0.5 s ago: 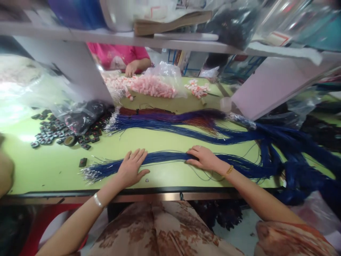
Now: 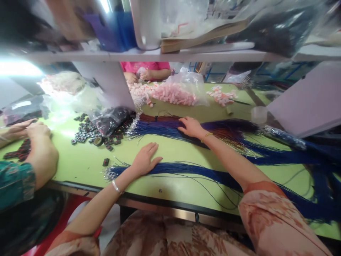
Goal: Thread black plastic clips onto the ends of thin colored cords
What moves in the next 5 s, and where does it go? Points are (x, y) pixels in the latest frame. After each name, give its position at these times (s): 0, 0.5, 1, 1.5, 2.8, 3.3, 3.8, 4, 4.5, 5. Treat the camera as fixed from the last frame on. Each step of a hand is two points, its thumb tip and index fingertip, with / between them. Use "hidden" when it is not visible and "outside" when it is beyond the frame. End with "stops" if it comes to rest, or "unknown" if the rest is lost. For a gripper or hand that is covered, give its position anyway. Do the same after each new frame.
purple cord bundle: (178, 127) (178, 127) (179, 124) (178, 125) (188, 130) (189, 124) (186, 159) (186, 158) (195, 169) (188, 170)
left hand: (161, 158)/(159, 146) (155, 136)/(152, 131) (151, 132)/(150, 127) (152, 133)/(151, 129) (141, 134)/(139, 135) (126, 134)/(123, 134) (136, 159)/(131, 158) (143, 159)/(137, 155) (193, 180)/(196, 168) (188, 173)/(184, 160)
right hand: (179, 128)/(180, 121) (171, 120)/(172, 118) (151, 120)/(150, 120) (150, 124)/(148, 121) unknown

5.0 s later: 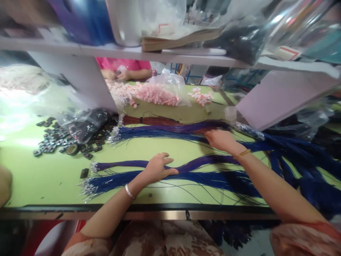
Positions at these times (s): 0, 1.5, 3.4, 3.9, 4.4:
brown cord bundle: (163, 122) (153, 122) hidden (158, 123) (154, 112)
left hand: (176, 173)/(172, 161) (147, 132)/(141, 126) (149, 129)/(141, 121) (172, 109)/(176, 112) (142, 96)/(162, 113)
right hand: (205, 139)/(206, 140) (141, 123)/(142, 123) unknown

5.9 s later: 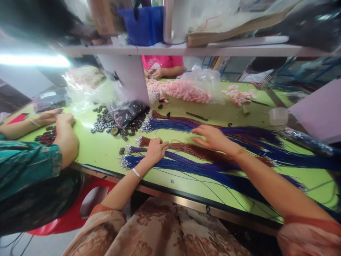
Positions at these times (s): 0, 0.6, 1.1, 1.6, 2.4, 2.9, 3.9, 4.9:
blue cord bundle: (194, 169) (194, 169) (194, 169) (194, 169) (191, 166) (206, 164) (197, 162) (194, 167)
purple cord bundle: (194, 163) (194, 163) (194, 163) (194, 163) (194, 163) (208, 159) (198, 159) (194, 160)
left hand: (168, 147)/(168, 145) (167, 147)/(169, 145) (166, 147)/(165, 140) (181, 168)/(177, 157) (180, 155)/(174, 141) (215, 170)/(211, 148) (252, 175)/(246, 162) (143, 124)/(143, 122)
right hand: (195, 139)/(192, 132) (152, 121)/(156, 114) (162, 130)/(162, 127) (175, 147)/(174, 142) (196, 198)/(191, 169) (213, 175)/(213, 153) (252, 180)/(253, 157) (255, 178)/(253, 156)

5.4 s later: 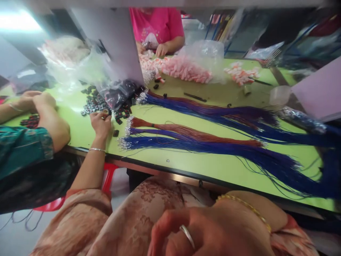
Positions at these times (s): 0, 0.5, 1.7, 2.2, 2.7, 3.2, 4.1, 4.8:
blue cord bundle: (189, 147) (189, 147) (189, 147) (189, 147) (189, 147) (181, 143) (201, 149) (195, 150)
purple cord bundle: (189, 141) (189, 141) (189, 141) (189, 141) (189, 141) (179, 136) (173, 134) (173, 135)
brown cord bundle: (189, 133) (189, 133) (189, 133) (189, 133) (189, 133) (179, 128) stops
black tape roll: (131, 119) (169, 128) (263, 175) (269, 167) (267, 165) (286, 171) (279, 161) (278, 161)

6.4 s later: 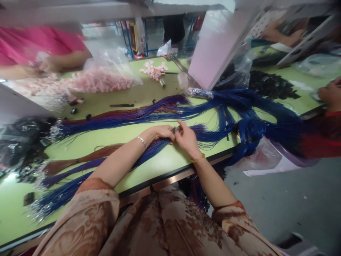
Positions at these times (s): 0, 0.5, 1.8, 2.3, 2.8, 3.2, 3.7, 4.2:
blue cord bundle: (147, 154) (146, 153) (133, 164) (141, 158) (127, 166) (128, 166) (124, 161) (122, 164)
purple cord bundle: (106, 161) (105, 160) (113, 163) (107, 162) (115, 162) (118, 164) (112, 162) (110, 162)
brown cord bundle: (115, 149) (113, 150) (116, 153) (112, 153) (118, 152) (120, 154) (108, 154) (109, 154)
black tape roll: (177, 130) (177, 140) (171, 126) (175, 142) (172, 131) (168, 131) (168, 138) (171, 146)
left hand: (175, 142)/(174, 141) (181, 130)/(174, 136) (172, 134)/(172, 131) (173, 136)/(171, 138) (173, 142)/(172, 135) (175, 142)/(169, 133) (171, 144)/(166, 142) (176, 136)/(167, 143)
right hand: (176, 131)/(175, 121) (176, 145)/(179, 140) (171, 124)/(169, 119) (176, 145)/(180, 144) (166, 126)/(171, 127) (169, 133)/(166, 131) (170, 137)/(175, 137) (168, 147)/(173, 153)

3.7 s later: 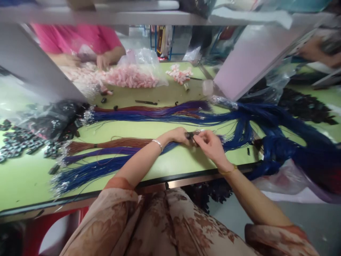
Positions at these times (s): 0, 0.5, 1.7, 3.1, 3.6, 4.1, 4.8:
blue cord bundle: (147, 152) (145, 154) (148, 159) (130, 165) (130, 164) (133, 163) (133, 163)
purple cord bundle: (136, 151) (134, 151) (142, 152) (126, 151) stops
brown cord bundle: (133, 143) (134, 143) (145, 144) (140, 142) (144, 143) (138, 142) (136, 142)
black tape roll: (191, 139) (192, 147) (172, 134) (98, 127) stops
slim dark utility knife: (146, 102) (146, 102) (146, 102) (146, 102) (146, 102) (144, 105) (117, 142)
left hand: (191, 145)/(186, 142) (198, 139)/(187, 144) (195, 161)/(193, 149) (115, 175)/(114, 169) (108, 163)/(103, 157) (102, 161)/(102, 156) (97, 156)/(101, 145)
right hand: (194, 138)/(198, 139) (189, 147)/(194, 154) (177, 129)/(181, 114) (112, 150)/(113, 143) (113, 137)/(118, 139) (144, 107)/(146, 106) (116, 143)/(124, 142)

